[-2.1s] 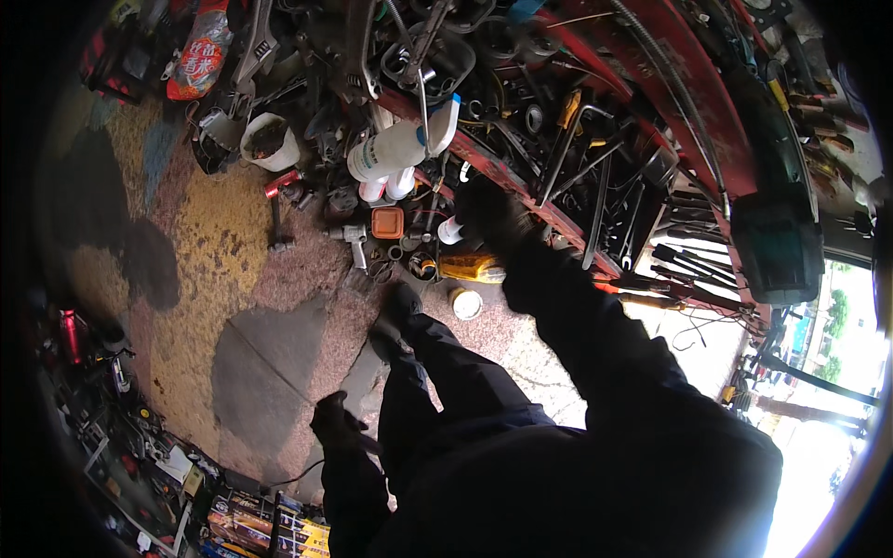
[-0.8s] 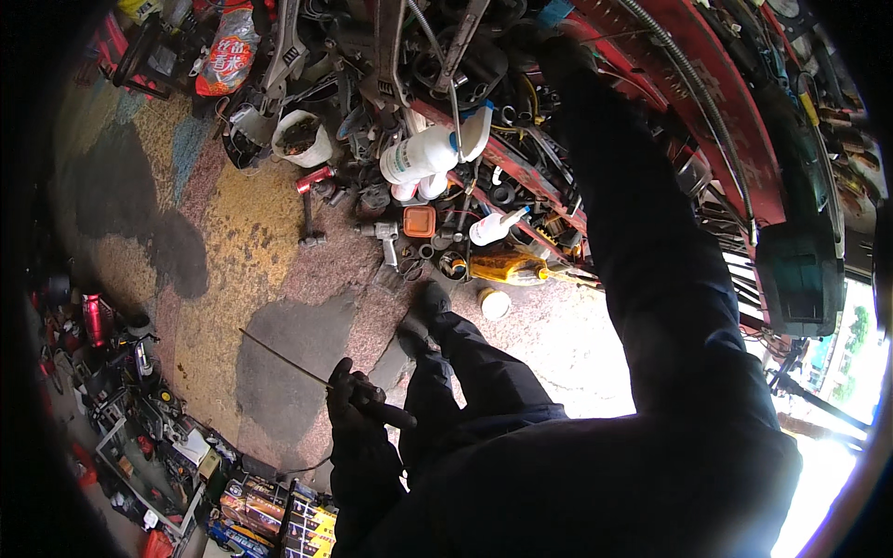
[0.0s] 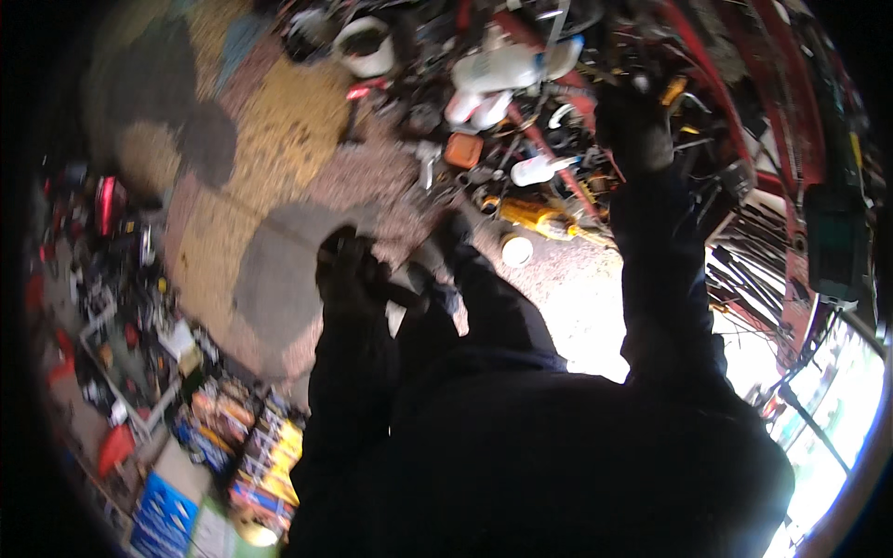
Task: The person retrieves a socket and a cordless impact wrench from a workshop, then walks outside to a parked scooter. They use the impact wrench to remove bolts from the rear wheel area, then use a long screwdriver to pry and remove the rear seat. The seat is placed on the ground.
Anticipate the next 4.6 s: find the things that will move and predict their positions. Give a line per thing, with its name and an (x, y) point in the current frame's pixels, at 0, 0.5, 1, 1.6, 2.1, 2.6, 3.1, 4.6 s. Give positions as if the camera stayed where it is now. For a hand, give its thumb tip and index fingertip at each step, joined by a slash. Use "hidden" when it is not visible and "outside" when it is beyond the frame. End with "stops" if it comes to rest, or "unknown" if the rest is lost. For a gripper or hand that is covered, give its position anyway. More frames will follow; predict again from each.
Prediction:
long screwdriver with red-black handle: (321, 251) (226, 393) (304, 517) (464, 551) (529, 530) (598, 437) (593, 498) (601, 506)
long steel socket driver bit: (575, 145) (327, 356) (303, 481) (447, 541) (502, 531) (502, 529) hidden hidden
left hand: (351, 243)/(351, 230) (263, 378)/(250, 360) (302, 502)/(300, 495) (454, 552)/(448, 546) (517, 534)/(513, 528) (587, 441)/(587, 433) (586, 499)/(584, 494) (595, 507)/(596, 505)
right hand: (598, 106)/(592, 109) (370, 332)/(364, 324) (296, 457)/(313, 462) (439, 540)/(442, 534) (494, 536)/(495, 530) (503, 532)/(501, 527) (490, 523)/(489, 521) (551, 534)/(550, 533)

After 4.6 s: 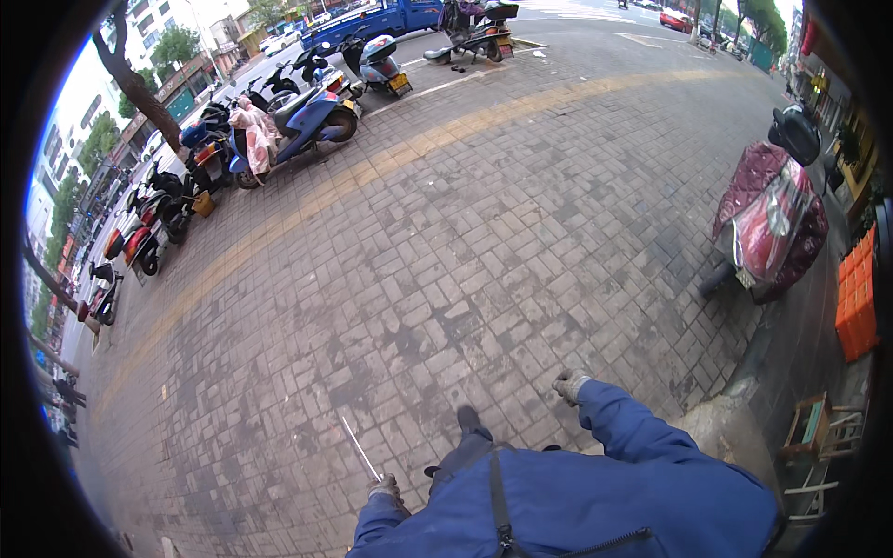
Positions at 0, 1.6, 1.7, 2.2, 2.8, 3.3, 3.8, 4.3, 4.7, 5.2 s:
long screwdriver with red-black handle: (371, 467) (357, 144) (359, 138) (376, 115) (395, 69) (423, 46) (442, 44) (458, 47) (461, 49) (467, 52)
long steel socket driver bit: hidden hidden hidden hidden hidden hidden (425, 38) (440, 35) (448, 34) (455, 40)
left hand: (392, 475)/(387, 477) (365, 141)/(362, 142) (367, 134)/(364, 135) (381, 109)/(380, 111) (399, 63)/(399, 65) (424, 41)/(424, 43) (427, 38)/(428, 39) (442, 35)/(442, 36) (452, 34)/(451, 35) (458, 41)/(457, 42)
right hand: (556, 384)/(559, 386) (464, 135)/(465, 138) (454, 116)/(455, 117) (451, 88)/(451, 89) (435, 63)/(437, 66) (422, 41)/(422, 43) (436, 39)/(437, 40) (453, 41)/(452, 40) (457, 43)/(455, 43) (463, 46)/(461, 46)

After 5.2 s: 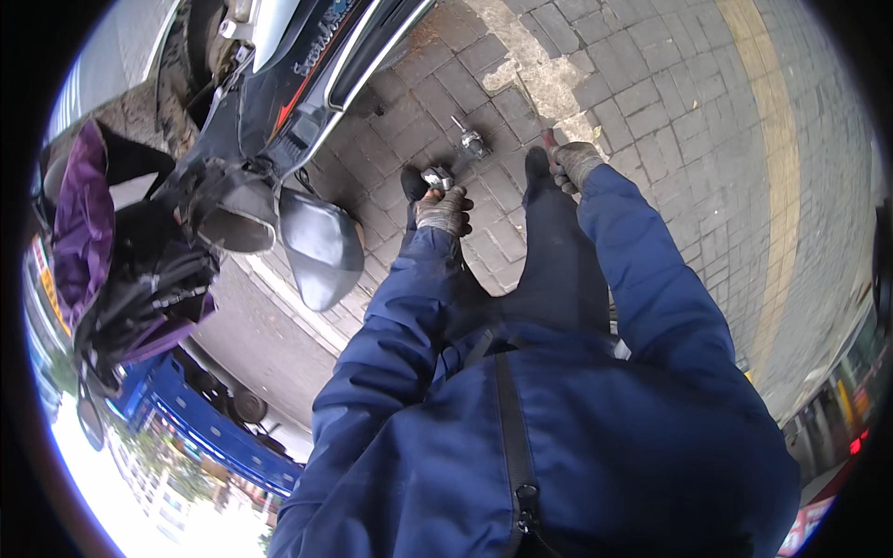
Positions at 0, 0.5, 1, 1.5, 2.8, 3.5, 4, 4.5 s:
long screwdriver with red-black handle: (539, 120) (523, 135) stops
long steel socket driver bit: (446, 212) (414, 197) (426, 131) (451, 117) (439, 76) (415, 61) (413, 66) (419, 67)
cordless impact wrench: (458, 158) (458, 158) (458, 158) (476, 156) (487, 124) (471, 114) (462, 116) (459, 117)
short steel driver bit: hidden hidden (473, 171) hidden hidden hidden (488, 131) (488, 131)
left hand: (460, 187)/(451, 191) (425, 177)/(422, 179) (434, 115)/(436, 117) (458, 112)/(456, 117) (431, 57)/(436, 63) (402, 38)/(412, 45) (400, 42)/(410, 48) (393, 48)/(417, 53)
right hand: (551, 146)/(552, 163) (526, 151)/(526, 164) (468, 174)/(481, 179) (452, 170)/(460, 169) (475, 118)/(484, 107) (461, 112)/(463, 105) (450, 114)/(457, 103) (450, 114)/(455, 106)

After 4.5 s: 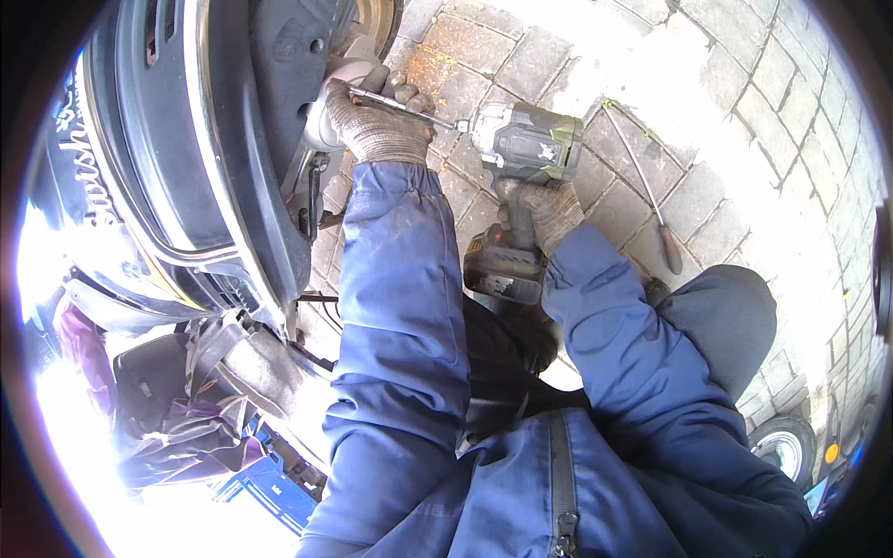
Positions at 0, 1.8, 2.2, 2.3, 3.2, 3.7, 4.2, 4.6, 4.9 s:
long steel socket driver bit: (402, 109) (546, 130) (538, 126) (538, 123) (504, 218) (467, 387) hidden hidden hidden
cordless impact wrench: (519, 188) (534, 234) (538, 224) (539, 221) (584, 244) (584, 244) hidden hidden hidden
left hand: (334, 92)/(379, 82) (564, 125)/(555, 138) (497, 67)/(548, 83) (497, 65)/(547, 80) (416, 120)/(487, 121) (369, 273)/(479, 318) unknown
right hand: (499, 188)/(507, 167) (513, 261)/(524, 251) (530, 244)/(543, 239) (531, 241)/(545, 237) (550, 306)/(541, 295) (520, 492)/(503, 468) unknown

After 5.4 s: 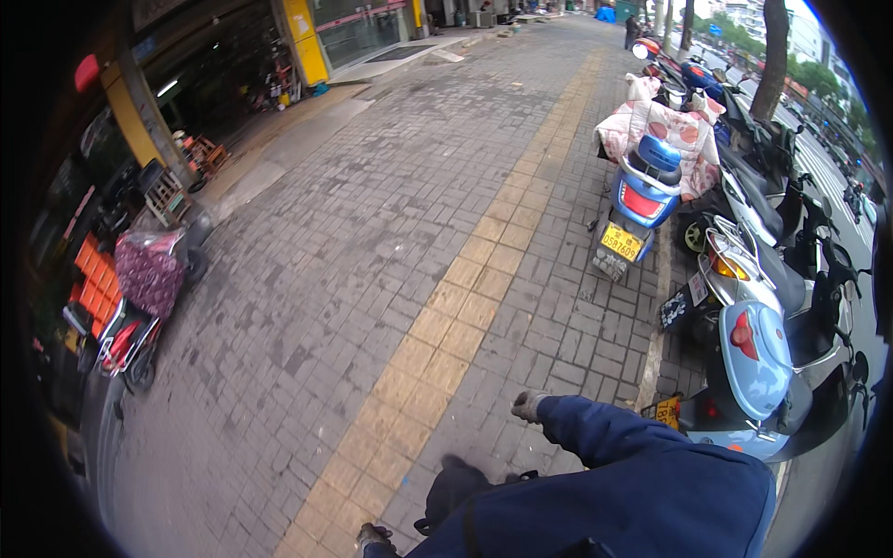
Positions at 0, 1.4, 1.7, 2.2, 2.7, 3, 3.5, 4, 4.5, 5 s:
left hand: (363, 522)/(374, 525) (281, 221)/(284, 223) (274, 191)/(278, 193) (268, 192)/(271, 194) (250, 159)/(251, 160) (250, 163)/(252, 163) (254, 136)/(256, 136) (250, 120)/(252, 120) (252, 115)/(251, 117) (249, 109)/(247, 110)
right hand: (515, 412)/(519, 410) (376, 182)/(381, 185) (370, 172)/(372, 174) (318, 131)/(321, 132) (316, 134)/(318, 135) (296, 120)/(298, 121) (299, 106)/(299, 106) (291, 98)/(293, 98) (285, 93)/(287, 92) (281, 89)/(282, 89)

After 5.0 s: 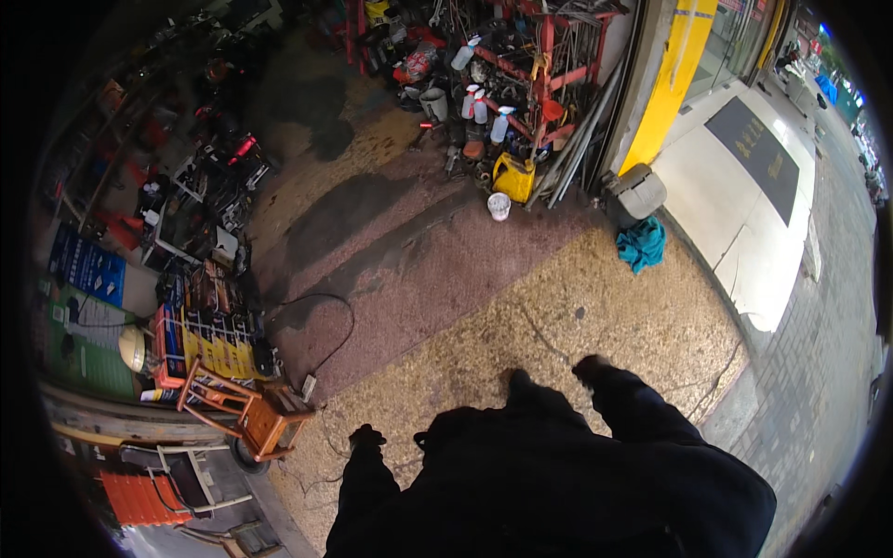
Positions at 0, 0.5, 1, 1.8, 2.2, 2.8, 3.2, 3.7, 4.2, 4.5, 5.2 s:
long steel socket driver bit: hidden hidden hidden (342, 73) (363, 61) hidden hidden hidden hidden hidden hidden
left hand: (381, 438)/(373, 438) (366, 297)/(364, 299) (329, 213)/(325, 218) (346, 65)/(346, 71) (364, 52)/(368, 59) (385, 47)/(386, 55) (425, 31)/(427, 41) (427, 60)/(424, 65) (410, 69)/(408, 78) (408, 74)/(406, 82) (407, 81)/(405, 84)
right hand: (570, 375)/(577, 381) (539, 253)/(545, 259) (502, 159)/(505, 165) (460, 66)/(462, 71) (455, 58)/(456, 60) (458, 65)/(459, 69) (452, 80)/(454, 85) (458, 86)/(463, 92) (452, 80)/(458, 87) (459, 83)/(464, 89) (462, 82)/(467, 89)

